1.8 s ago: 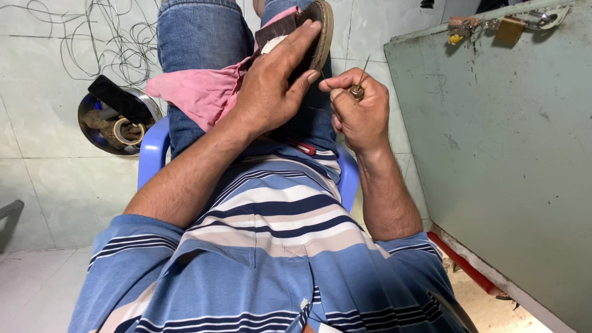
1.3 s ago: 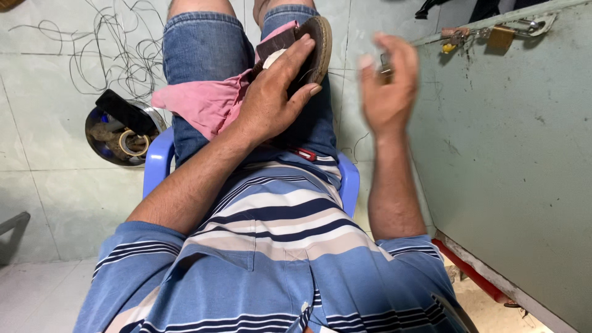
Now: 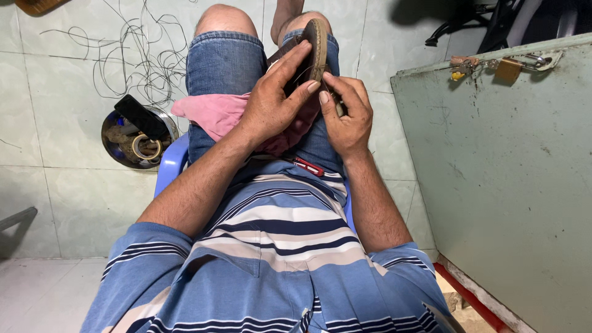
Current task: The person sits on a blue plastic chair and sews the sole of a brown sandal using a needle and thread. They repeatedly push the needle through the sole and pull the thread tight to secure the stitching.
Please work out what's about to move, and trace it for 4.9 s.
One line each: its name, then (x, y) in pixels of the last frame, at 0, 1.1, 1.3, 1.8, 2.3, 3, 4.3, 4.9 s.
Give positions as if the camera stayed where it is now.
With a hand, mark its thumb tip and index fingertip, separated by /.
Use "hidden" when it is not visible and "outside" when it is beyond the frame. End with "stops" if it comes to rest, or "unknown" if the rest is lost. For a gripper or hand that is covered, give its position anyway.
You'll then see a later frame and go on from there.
wooden-handled sewing awl: (337, 104) (351, 90) (352, 86) (337, 126) (362, 98) (360, 109) (348, 90) (337, 100)
dark sewing thread: hidden (317, 75) (311, 69) hidden hidden hidden (371, 59) hidden
left hand: (314, 84)/(309, 45) (298, 69)/(291, 80) (286, 63)/(282, 74) (324, 119)/(325, 116) (314, 124)/(323, 118) (320, 105)/(307, 54) (320, 101)/(314, 61) (324, 100)/(316, 60)
right hand: (325, 93)/(327, 76) (333, 84)/(334, 86) (334, 84)/(335, 84) (315, 124)/(317, 115) (338, 95)/(345, 92) (367, 82)/(356, 95) (319, 80)/(336, 65) (340, 103)/(339, 83)

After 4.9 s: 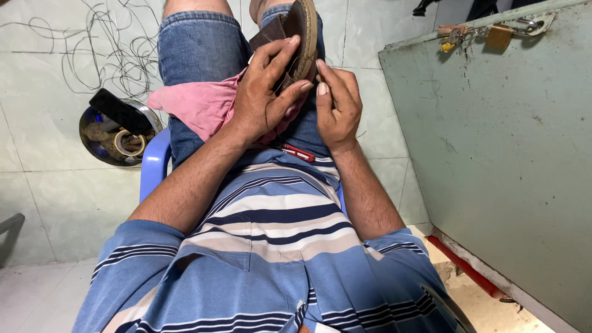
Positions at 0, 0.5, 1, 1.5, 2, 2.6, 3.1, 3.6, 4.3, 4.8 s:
wooden-handled sewing awl: (321, 81) (328, 91) (457, 92) (333, 77) (354, 83) (331, 93) (355, 103) (344, 92) (378, 89) (333, 72)
dark sewing thread: hidden hidden (329, 75) (287, 54) (320, 71) (263, 133) (269, 104) (276, 68) (329, 60) (283, 63)
left hand: (307, 83)/(295, 39) (305, 83)/(293, 41) (300, 79)/(294, 44) (249, 33)/(268, 54) (304, 101)/(305, 100) (303, 100)/(304, 97) (275, 96)/(288, 91) (305, 77)/(296, 39) stops
right hand: (325, 85)/(322, 64) (318, 77)/(317, 61) (497, 73)/(486, 55) (313, 72)/(314, 60) (329, 80)/(326, 81) (309, 86)/(319, 76) (347, 76)/(341, 78) (354, 49)/(344, 66) (401, 44)/(392, 36) (306, 62)/(318, 53)

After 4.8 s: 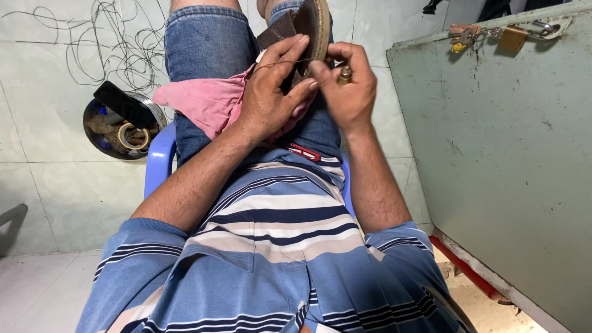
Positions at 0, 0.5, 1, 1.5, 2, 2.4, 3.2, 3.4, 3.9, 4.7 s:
brown sandal: (302, 39) (303, 40) (303, 40) (303, 41) (300, 39) (298, 48) (288, 52) (288, 52) (288, 52) (301, 38)
wooden-handled sewing awl: (345, 73) (361, 63) (338, 97) (338, 96) (496, 97) (348, 89) (265, 178) (289, 152) (337, 99) (344, 90)
dark sewing thread: (294, 62) (296, 62) (296, 62) (296, 62) (353, 65) (298, 56) hidden hidden hidden (322, 77)
left hand: (314, 80)/(306, 39) (315, 82)/(305, 41) (313, 81)/(306, 42) (312, 81)/(306, 42) (306, 75)/(305, 45) (266, 38)/(280, 49) (314, 145)/(320, 134) (285, 166)/(297, 155) (179, 78)/(171, 68) (309, 73)/(297, 19)
right hand: (318, 62)/(331, 52) (354, 67)/(361, 34) (325, 88)/(327, 71) (325, 86)/(328, 67) (551, 91)/(556, 55) (326, 80)/(339, 52) (245, 186)/(230, 166) (253, 194)/(234, 169) (305, 97)/(321, 87) (359, 48)/(351, 74)

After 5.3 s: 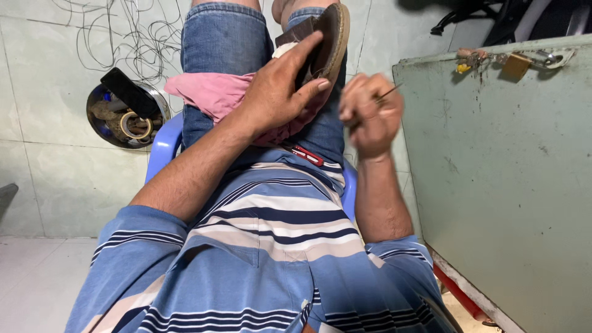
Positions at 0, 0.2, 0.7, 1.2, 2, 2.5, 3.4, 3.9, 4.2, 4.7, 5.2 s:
brown sandal: (319, 48) (319, 44) (319, 43) (318, 43) (314, 41) (308, 42) (304, 47) (304, 47) (304, 47) (317, 41) (325, 36)
wooden-handled sewing awl: (372, 104) (397, 88) (361, 75) (343, 104) (343, 101) (478, 118) (355, 75) (326, 128) (337, 116) (354, 88) (361, 80)
dark sewing thread: (359, 69) (365, 66) hidden hidden hidden (332, 69) (325, 63) (297, 107) hidden hidden hidden
left hand: (325, 81)/(318, 30) (320, 89)/(319, 35) (320, 89)/(320, 35) (320, 87)/(320, 35) (317, 86)/(317, 34) (313, 86)/(313, 44) (289, 73)/(274, 71) (290, 90)/(290, 92) (282, 99)/(286, 89) (317, 92)/(324, 23) (326, 73)/(335, 13)
right hand: (359, 89)/(358, 108) (416, 48)/(412, 48) (337, 61)/(349, 48) (334, 98)/(340, 78) (334, 87)/(336, 73) (519, 93)/(526, 78) (336, 67)/(336, 72) (300, 123)/(299, 117) (304, 115)/(310, 104) (339, 83)/(332, 73) (345, 79)/(337, 76)

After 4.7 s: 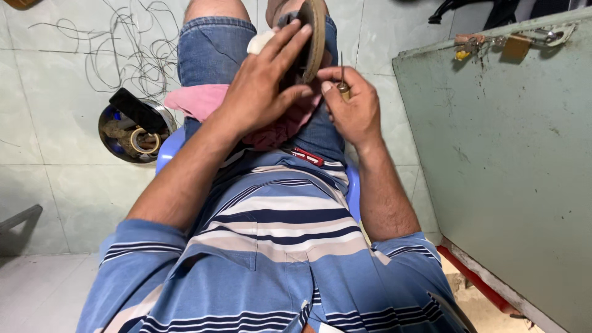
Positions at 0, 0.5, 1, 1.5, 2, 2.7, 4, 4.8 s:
brown sandal: (302, 44) (310, 39) (305, 41) (305, 39) (304, 39) (301, 38) (291, 38) (286, 46)
wooden-handled sewing awl: (343, 87) (350, 79) (359, 82) (343, 70) (354, 64) (335, 95) (445, 105) (339, 76)
dark sewing thread: hidden hidden hidden hidden hidden hidden (378, 96) (303, 71)
left hand: (308, 94)/(306, 27) (315, 75)/(317, 16) (312, 79)/(311, 17) (312, 75)/(307, 20) (311, 78)/(306, 23) (311, 79)/(307, 25) (295, 84)/(291, 51) (274, 92)/(277, 95)
right hand: (327, 84)/(320, 74) (334, 79)/(325, 77) (343, 75)/(333, 71) (312, 59)/(327, 42) (344, 64)/(354, 30) (324, 87)/(327, 68) (476, 76)/(491, 60) (319, 69)/(321, 66)

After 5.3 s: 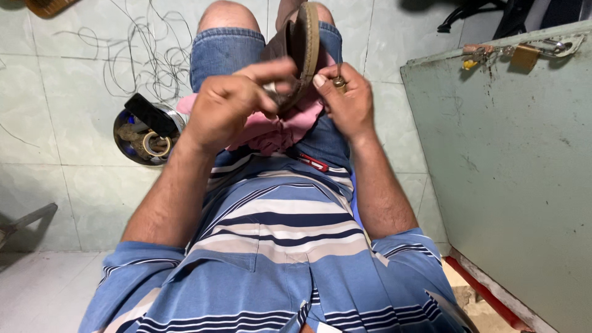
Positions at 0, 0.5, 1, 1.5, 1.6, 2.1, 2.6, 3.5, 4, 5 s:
brown sandal: (293, 54) (293, 54) (288, 61) (286, 71) (286, 71) (286, 71) (280, 81) (288, 82) (291, 56) (298, 52)
wooden-handled sewing awl: (339, 83) (340, 105) (341, 130) (327, 100) (330, 100) (322, 89) (312, 77) (309, 31) (335, 52) (360, 49)
dark sewing thread: (305, 79) (307, 100) (308, 119) (299, 117) (299, 114) hidden hidden hidden hidden hidden
pink cloth: (268, 131) (268, 131) (268, 131) (268, 131) (268, 131) (268, 131) (261, 141) (266, 142) stops
left hand: (255, 95)/(269, 116) (263, 165)/(270, 144) (300, 118)/(289, 103) (298, 134)/(302, 128) (288, 133)/(293, 128) (230, 114)/(221, 83) (256, 120)/(249, 110) (285, 102)/(271, 51) (304, 80)/(288, 8) (311, 77)/(306, 14)
right hand: (317, 80)/(319, 75) (268, 187)/(265, 180) (315, 133)/(315, 128) (304, 95)/(304, 98) (310, 94)/(309, 100) (413, 122)/(413, 134) (286, 80)/(311, 26) (292, 42)/(287, 1) (312, 46)/(315, 30) (345, 54)/(332, 56)

